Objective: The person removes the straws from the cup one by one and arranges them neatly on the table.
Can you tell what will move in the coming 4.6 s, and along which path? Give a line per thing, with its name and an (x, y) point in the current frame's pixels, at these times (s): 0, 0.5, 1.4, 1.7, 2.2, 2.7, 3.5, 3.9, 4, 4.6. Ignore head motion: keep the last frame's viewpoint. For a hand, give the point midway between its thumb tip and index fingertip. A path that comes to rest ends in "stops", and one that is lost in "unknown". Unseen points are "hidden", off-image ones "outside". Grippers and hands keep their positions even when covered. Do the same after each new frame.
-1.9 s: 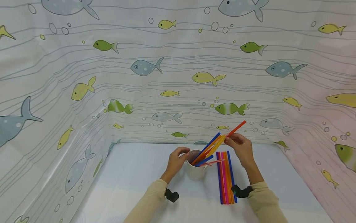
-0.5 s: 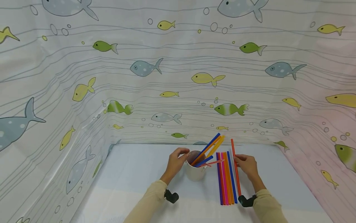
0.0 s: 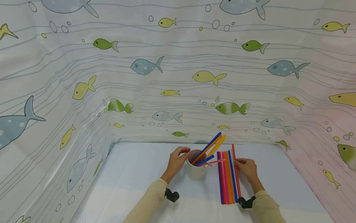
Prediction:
blue straw: (207, 147) (207, 147) (207, 147) (207, 147) (207, 147) (207, 147) (209, 146) (215, 140) (219, 138) (237, 131)
right hand: (233, 161) (232, 163) (231, 164) (231, 160) (218, 147) (207, 150) (205, 148) (214, 140) (217, 138) (233, 133)

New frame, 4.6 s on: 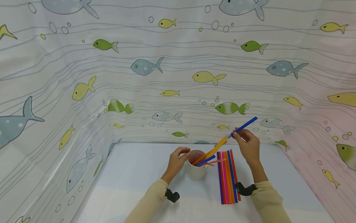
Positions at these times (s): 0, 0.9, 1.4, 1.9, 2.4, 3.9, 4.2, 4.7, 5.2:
blue straw: (237, 131) (241, 154) (240, 168) (240, 173) stops
right hand: (232, 133) (239, 147) (236, 159) (236, 166) (235, 167) (231, 158) (222, 153) (210, 152) (209, 152)

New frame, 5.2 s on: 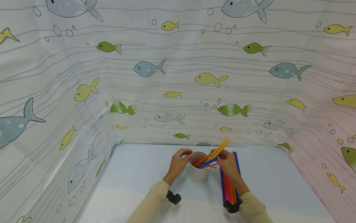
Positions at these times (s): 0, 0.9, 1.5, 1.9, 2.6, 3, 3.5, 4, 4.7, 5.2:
orange straw: (211, 154) (232, 139) (251, 133) (247, 146) (244, 169) (242, 174) (242, 175) (243, 174) (248, 183) (248, 183)
right hand: (211, 154) (231, 140) (248, 135) (246, 140) (240, 161) (239, 165) (239, 168) (239, 168) (241, 162) (236, 151)

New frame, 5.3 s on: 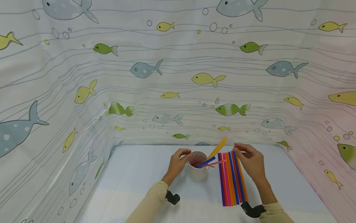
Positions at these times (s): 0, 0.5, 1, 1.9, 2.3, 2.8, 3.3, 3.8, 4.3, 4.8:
blue straw: (206, 162) (206, 162) (206, 162) (211, 153) (235, 133) (249, 147) (249, 167) (247, 177) (247, 180) (246, 181)
right hand: (232, 149) (214, 156) (210, 161) (221, 146) (251, 127) (255, 125) (244, 138) (240, 150) (240, 154) (240, 156)

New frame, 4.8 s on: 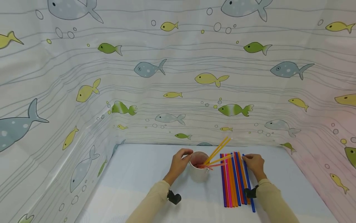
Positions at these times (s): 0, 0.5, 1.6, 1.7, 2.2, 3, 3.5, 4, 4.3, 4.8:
blue straw: (249, 183) (248, 180) (242, 178) stops
right hand: (242, 157) (242, 156) (218, 159) (212, 163) (196, 160) (191, 160) (193, 165) (193, 159) stops

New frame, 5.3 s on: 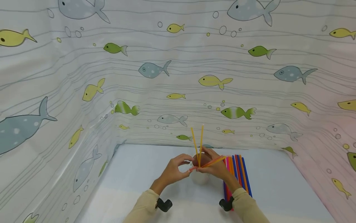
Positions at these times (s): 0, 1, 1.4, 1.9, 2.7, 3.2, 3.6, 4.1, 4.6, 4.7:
thin pinkish-red straw: (194, 168) (193, 163) (183, 153) (174, 150) (171, 164) (175, 178) (175, 182) (175, 184) stops
left hand: (189, 166) (190, 164) (183, 154) (170, 149) (165, 151) (171, 162) (171, 167) (171, 170) stops

